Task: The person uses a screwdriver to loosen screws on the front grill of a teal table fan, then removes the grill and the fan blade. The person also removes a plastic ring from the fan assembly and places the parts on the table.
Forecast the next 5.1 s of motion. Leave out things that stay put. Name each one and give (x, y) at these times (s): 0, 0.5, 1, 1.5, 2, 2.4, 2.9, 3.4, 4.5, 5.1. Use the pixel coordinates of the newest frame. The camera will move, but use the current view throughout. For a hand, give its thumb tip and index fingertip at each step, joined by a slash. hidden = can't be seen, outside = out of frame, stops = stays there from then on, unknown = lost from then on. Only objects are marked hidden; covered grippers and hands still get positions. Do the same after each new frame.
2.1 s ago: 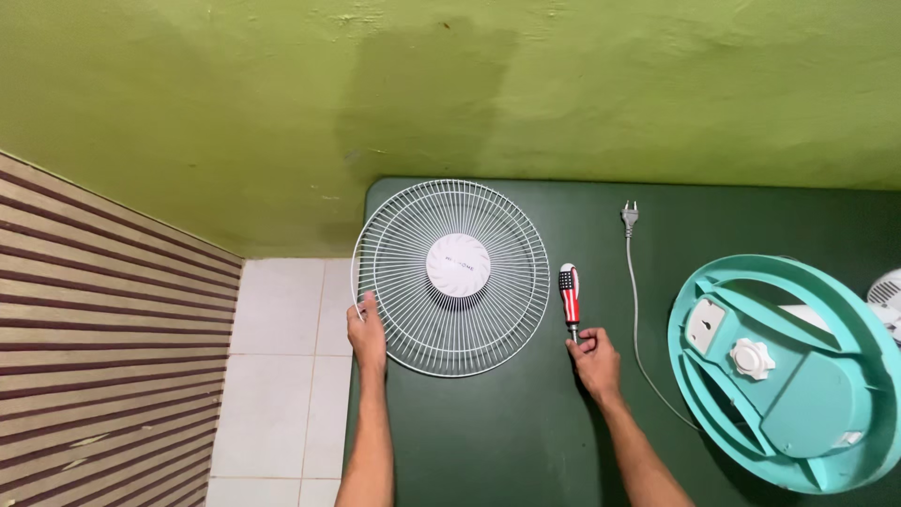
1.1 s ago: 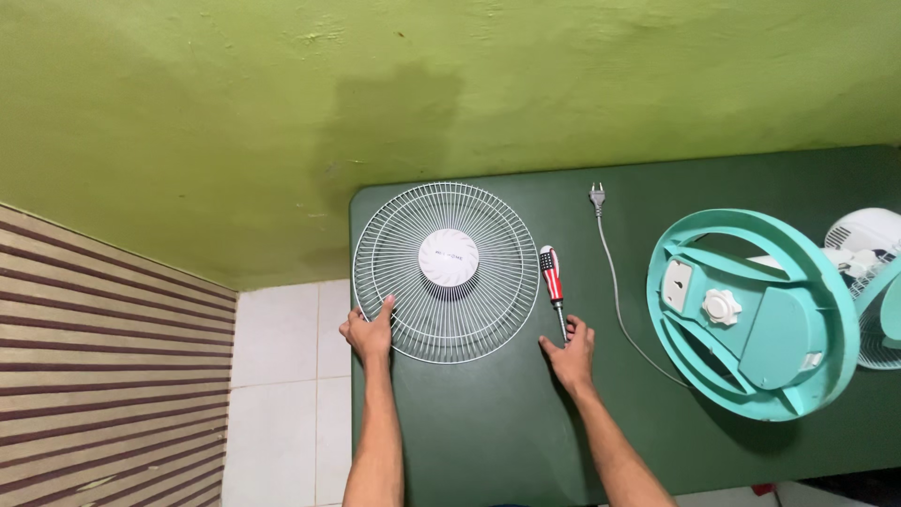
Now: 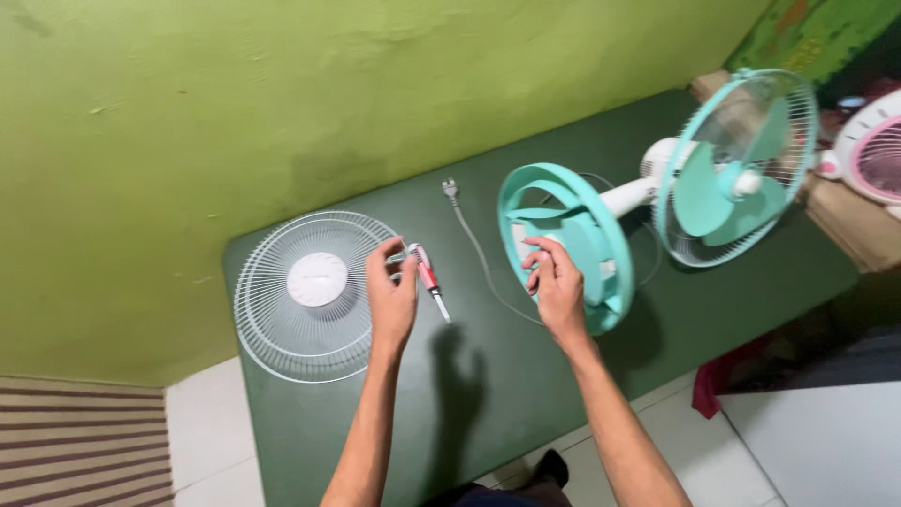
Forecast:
teal plastic ring: (736, 168) (736, 168) (736, 168) (736, 168) (740, 168) (728, 171) (751, 148) (766, 137) (769, 182) (639, 276)
teal table fan: (648, 197) (648, 197) (648, 197) (648, 197) (634, 197) (622, 201) (640, 176) (643, 163) (677, 168) (677, 168)
left hand: (413, 259)/(398, 239) (752, 243)/(745, 216) (818, 231)/(813, 221) (771, 149)/(763, 131) (711, 145)/(707, 126) (698, 147)/(690, 153) (723, 120)/(715, 127) (734, 104)/(727, 104) (798, 113)/(774, 99) (617, 243)/(611, 246)
right hand: (539, 253)/(528, 242) (763, 255)/(755, 243) (872, 232)/(853, 236) (883, 170)/(873, 172) (848, 102)/(875, 79) (832, 81)/(828, 78) (855, 61)/(851, 61) (881, 44)/(874, 39) (851, 91)/(836, 86) (707, 186)/(692, 188)

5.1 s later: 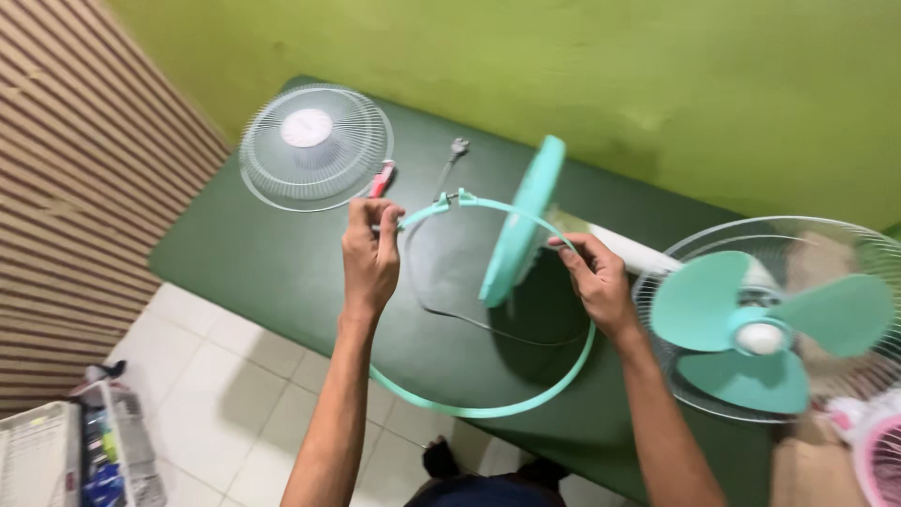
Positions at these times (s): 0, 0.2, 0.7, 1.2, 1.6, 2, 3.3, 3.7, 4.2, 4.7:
teal plastic ring: (479, 306) (384, 283) (329, 216) (277, 189) (245, 159) (226, 130) (199, 108) (203, 107) (241, 136) (296, 145)
flag-patterned screwdriver: (380, 183) (380, 183) (380, 183) (380, 183) (380, 183) (395, 208) (414, 215) (382, 154) (370, 173) (409, 170)
left hand: (392, 207)/(390, 208) (311, 206)/(308, 187) (315, 175)/(302, 175) (322, 118)/(303, 93) (299, 114)/(283, 86) (300, 114)/(289, 80) (274, 116)/(257, 71) (278, 112)/(273, 78) (305, 118)/(296, 86) (360, 126)/(345, 90)
right hand: (563, 252)/(553, 247) (478, 245)/(470, 239) (410, 208)/(407, 206) (362, 201)/(359, 199) (374, 194)/(369, 194) (390, 213)/(381, 193) (412, 217)/(416, 200) (358, 153)/(371, 146) (358, 169)/(368, 161) (397, 171)/(409, 154)

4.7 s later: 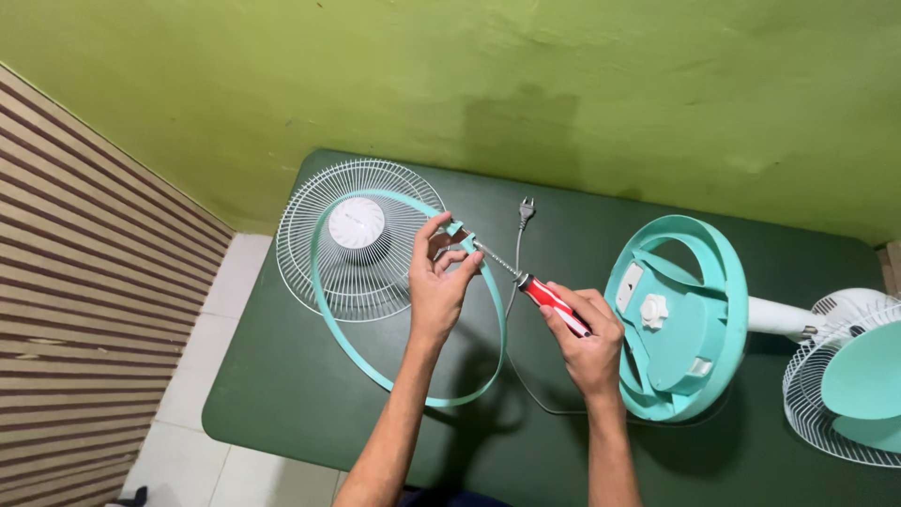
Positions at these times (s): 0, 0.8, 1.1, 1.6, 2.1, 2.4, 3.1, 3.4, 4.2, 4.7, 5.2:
teal plastic ring: (408, 297) (424, 302) (430, 313) (429, 312) (432, 310) (439, 314) (446, 327) (439, 328) (398, 344) (385, 348) (379, 348)
flag-patterned screwdriver: (534, 287) (542, 286) (545, 284) (551, 271) (552, 272) (566, 267) (572, 265) (570, 266) (535, 288) (520, 288) (514, 280)
left hand: (479, 258)/(449, 215) (494, 257)/(468, 217) (493, 257)/(475, 224) (488, 254)/(447, 215) (494, 249)/(428, 224) (493, 241)/(488, 233) (486, 268)/(477, 255) (482, 266)/(473, 253) (441, 283)/(440, 268) (426, 281)/(428, 266) (419, 279)/(423, 265)
right hand: (544, 310)/(553, 286) (550, 310)/(564, 284) (584, 301)/(589, 287) (583, 304)/(607, 284) (599, 298)/(606, 277) (627, 286)/(628, 271) (637, 263)/(637, 237) (634, 270)/(638, 245) (599, 299)/(600, 277) (589, 298)/(591, 272) (580, 284)/(578, 270)

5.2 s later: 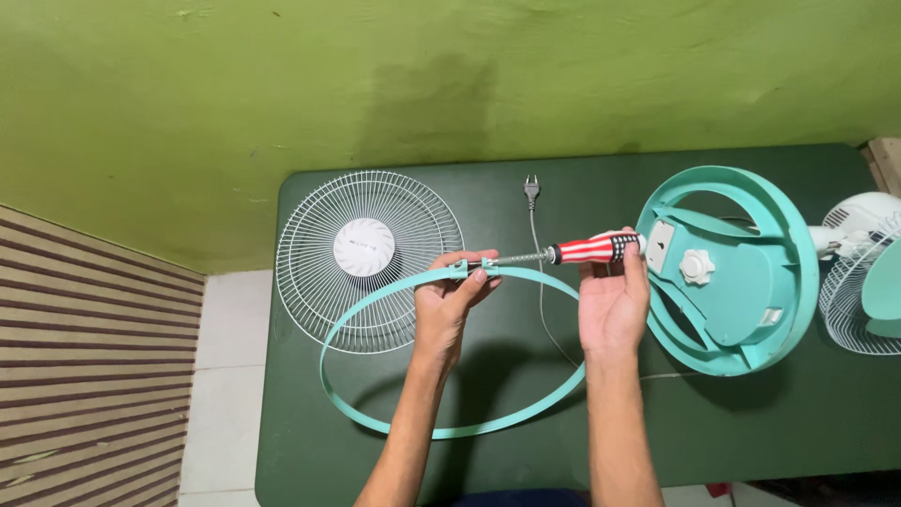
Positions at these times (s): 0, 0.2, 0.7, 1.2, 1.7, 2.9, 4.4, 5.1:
right hand: (642, 244)/(631, 230) (643, 250)/(634, 230) (637, 245)/(639, 223) (645, 252)/(638, 228) (641, 250)/(645, 226) (637, 252)/(636, 233) (639, 263)/(648, 234) (627, 259)/(635, 237)

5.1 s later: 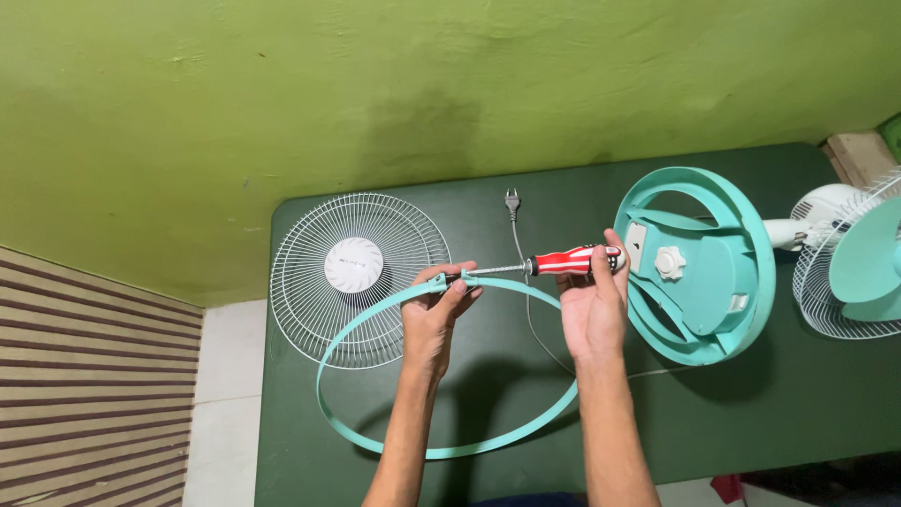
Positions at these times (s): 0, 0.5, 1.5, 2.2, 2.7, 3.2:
teal plastic ring: (450, 366) (452, 367) (454, 369) (455, 368) (456, 372) (476, 367)
flag-patterned screwdriver: (546, 265) (550, 260) (553, 266) (560, 269) (562, 264) (571, 259)
left hand: (461, 282)/(457, 269) (466, 283)/(461, 269) (469, 284)/(463, 269) (475, 287)/(472, 274) (477, 288)/(474, 275) (495, 285)/(488, 270)
right hand: (601, 254)/(607, 233) (611, 251)/(612, 228) (624, 252)/(621, 230) (626, 258)/(622, 237) (632, 259)/(629, 234) (639, 250)/(632, 227)

